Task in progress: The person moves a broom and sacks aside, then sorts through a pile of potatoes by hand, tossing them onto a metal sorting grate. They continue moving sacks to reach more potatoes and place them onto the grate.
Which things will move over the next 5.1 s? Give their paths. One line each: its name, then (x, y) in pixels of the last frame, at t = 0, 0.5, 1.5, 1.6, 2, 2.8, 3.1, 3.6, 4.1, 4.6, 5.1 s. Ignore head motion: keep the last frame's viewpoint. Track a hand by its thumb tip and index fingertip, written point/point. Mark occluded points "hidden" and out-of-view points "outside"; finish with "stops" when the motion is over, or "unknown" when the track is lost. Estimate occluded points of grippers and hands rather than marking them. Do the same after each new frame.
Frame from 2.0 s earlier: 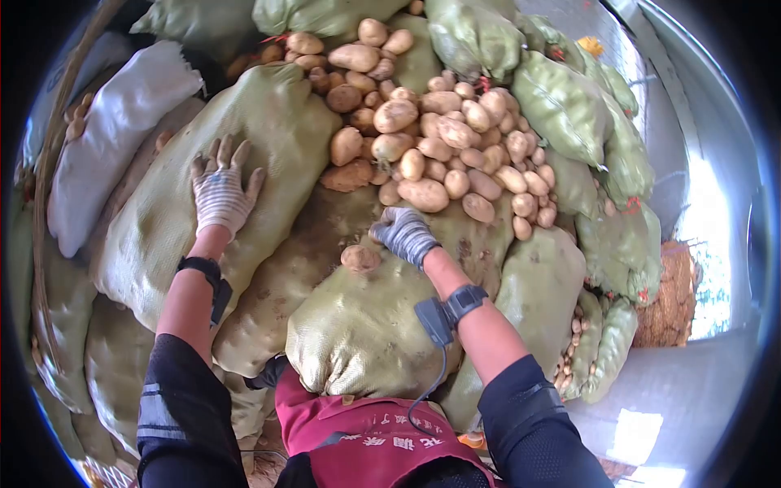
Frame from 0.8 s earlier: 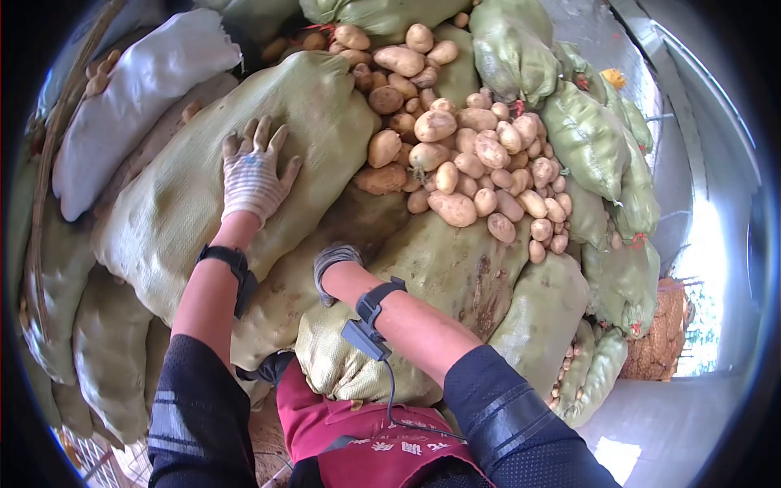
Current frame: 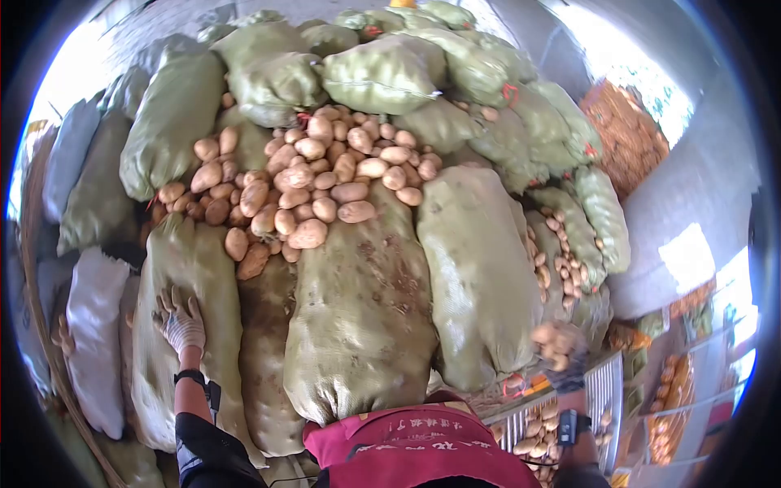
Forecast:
handful of potatoes: (403, 188) (403, 188) (395, 195) (398, 191) (404, 208) hidden hidden hidden hidden hidden hidden
handful of potatoes: (372, 167) (372, 167) (372, 167) (372, 167) (372, 167) (372, 167) (372, 167) (372, 167) (390, 170) (595, 349) hidden
left hand: (190, 302)/(173, 288) (328, 276)/(304, 261) (331, 248)/(310, 253) (331, 248)/(309, 254) (330, 245)/(309, 258) (331, 248)/(321, 267) (327, 252)/(315, 265) (332, 252)/(314, 260) (331, 250)/(314, 258) (330, 247)/(318, 265) (329, 251)/(313, 261)
right hand: (542, 346)/(545, 342) (620, 407)/(620, 407) (393, 210)/(394, 178) (384, 208)/(392, 179) (397, 213)/(402, 201) (598, 335)/(598, 334) (438, 187)/(446, 157) (410, 184)/(411, 155) (407, 188)/(407, 170) (605, 353)/(589, 354) (565, 260)/(568, 254)

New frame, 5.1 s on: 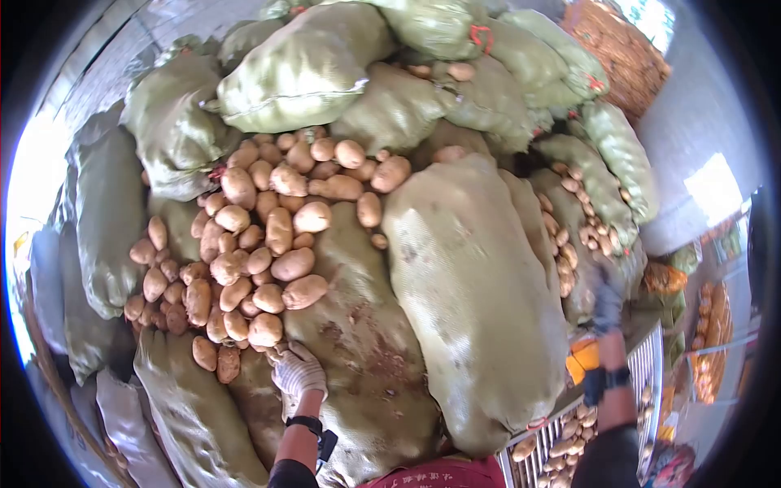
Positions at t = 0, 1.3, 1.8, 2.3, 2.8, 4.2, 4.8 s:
large oval potato: (390, 173) (473, 397) (526, 476) (517, 468) stops
long knobbly potato: (339, 188) (339, 188) (339, 188) hidden hidden (333, 186) (343, 249)
left hand: (292, 342)/(283, 350) (293, 340)/(288, 350) (288, 331)/(279, 334) (276, 319)/(266, 319) (281, 326)/(272, 333) (295, 345)/(286, 349) (293, 342)/(292, 354)
right hand: (596, 280)/(599, 266) (476, 366)/(432, 369) (562, 464)/(524, 452) (531, 460)/(529, 462) (510, 469)/(515, 468) (333, 200)/(351, 170) (341, 262)/(355, 228)

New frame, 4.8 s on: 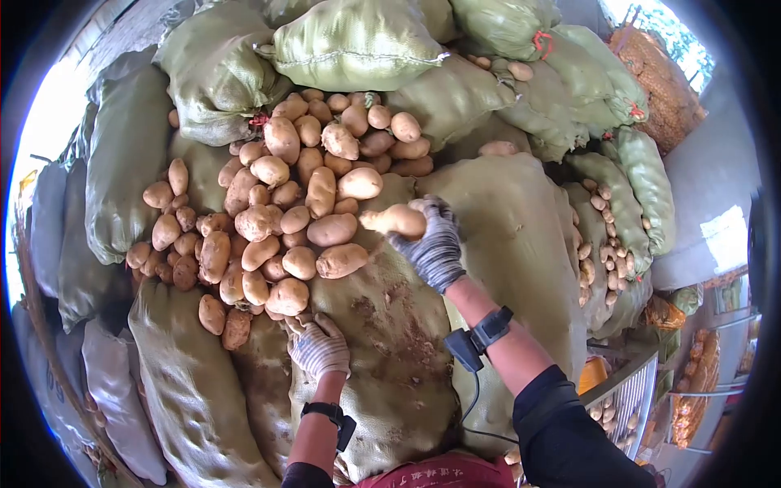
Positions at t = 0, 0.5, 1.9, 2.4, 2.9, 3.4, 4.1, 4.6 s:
long knobbly potato: (395, 221) (378, 270) hidden hidden hidden hidden hidden hidden
large pale potato: (360, 184) (360, 184) (360, 184) (377, 190) (540, 357) (566, 474) hidden hidden
pair of reddish potatoes: (337, 245) (337, 245) (337, 245) (337, 245) (337, 245) (337, 245) (337, 245) (330, 274)
left hand: (318, 314)/(312, 327) (320, 312)/(307, 320) (319, 314)/(300, 315) (318, 315)/(306, 321) (317, 311)/(303, 320) stops
right hand: (391, 235)/(413, 202) (380, 291)/(398, 258) (396, 235)/(400, 188) (382, 195)/(386, 175) (560, 383)/(537, 320) (555, 479)/(570, 471) (365, 303)/(333, 260) (348, 313)/(329, 269)

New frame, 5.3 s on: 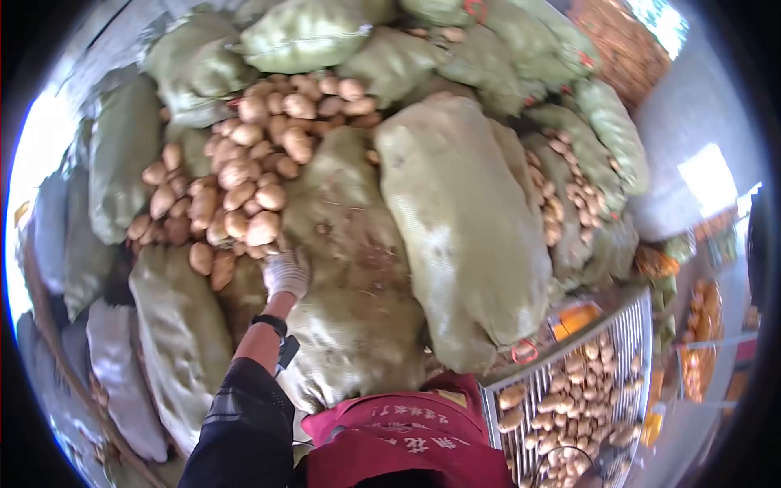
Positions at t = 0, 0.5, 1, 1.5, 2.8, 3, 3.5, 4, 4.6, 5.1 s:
large oblong potato: (262, 228) (262, 228) (263, 228) (327, 249) (556, 390) (529, 403) hidden hidden hidden hidden
handful of potatoes: hidden hidden hidden (301, 186) (301, 186) (301, 186) (301, 186) (301, 186) (293, 174) (276, 191)
left hand: (299, 248)/(280, 240) (291, 256)/(265, 252) (290, 255)/(263, 252) (292, 255)/(271, 257) (283, 248)/(267, 248) (287, 248)/(271, 241) (286, 253)/(270, 252) stops
right hand: (631, 418)/(627, 415) (323, 260)/(314, 222) (279, 238)/(263, 202) (356, 224)/(355, 228) (567, 390)/(560, 380) (531, 398)/(537, 397) (515, 411)/(527, 407) (324, 206)/(327, 162) (287, 191)/(289, 164) (271, 220)/(274, 183)

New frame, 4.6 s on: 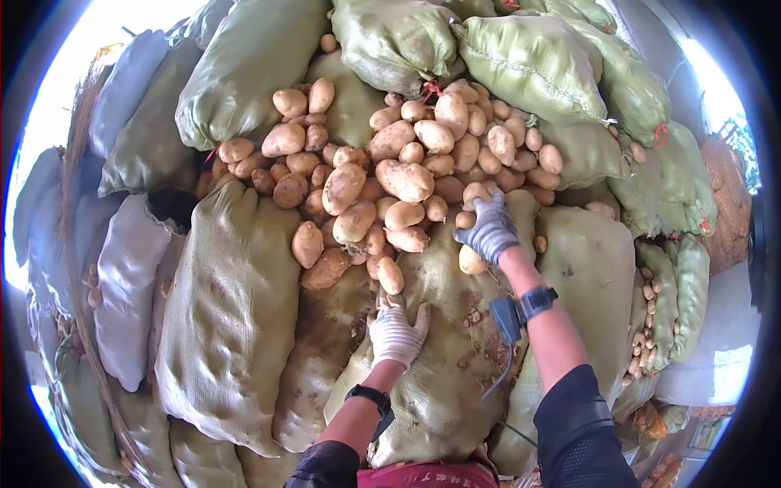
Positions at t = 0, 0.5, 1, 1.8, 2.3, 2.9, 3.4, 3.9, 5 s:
handful of potatoes: (471, 220) (451, 233) (465, 273) outside hidden hidden hidden hidden hidden
handful of potatoes: (405, 185) (405, 185) (405, 185) (405, 185) (405, 185) (411, 176) (418, 165) (425, 157) (598, 303)
right hand: (455, 234)/(469, 205) (428, 261)/(451, 221) (449, 297)/(465, 269) outside (591, 376)/(607, 350) (404, 207)/(404, 158) (419, 177)/(424, 146) (418, 187)/(419, 156) (631, 316)/(607, 287)

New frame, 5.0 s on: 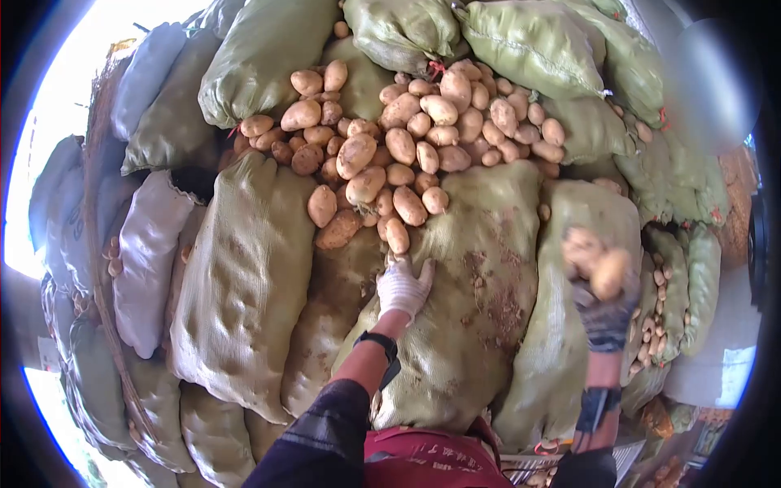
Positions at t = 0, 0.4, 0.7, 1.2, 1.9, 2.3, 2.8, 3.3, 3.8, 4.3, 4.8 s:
handful of potatoes: (419, 204) (419, 204) (419, 204) (409, 194) (617, 438) hidden hidden hidden hidden hidden hidden
smooth oblong potato: (397, 235) (397, 235) (397, 235) (397, 235) (397, 235) (397, 235) (386, 206) (558, 321) outside hidden hidden
handful of potatoes: (360, 170) (360, 170) (360, 170) (360, 170) (360, 170) (360, 170) (360, 170) (360, 170) (360, 170) (360, 170) (341, 156)
left hand: (430, 262)/(403, 258) (432, 262)/(403, 248) (431, 260)/(399, 250) (426, 263)/(403, 257) (429, 259)/(400, 249) (429, 260)/(398, 242) (419, 269)/(401, 259) (426, 263)/(403, 240) (425, 253)/(397, 233) (429, 265)/(404, 244) (432, 265)/(404, 245)
right hand: (628, 269)/(603, 242) outside (622, 459)/(624, 452) (398, 211)/(414, 184) (631, 429)/(622, 412) outside (382, 247)/(391, 212) (577, 311)/(565, 287) outside (579, 322)/(586, 302) (351, 183)/(335, 174)

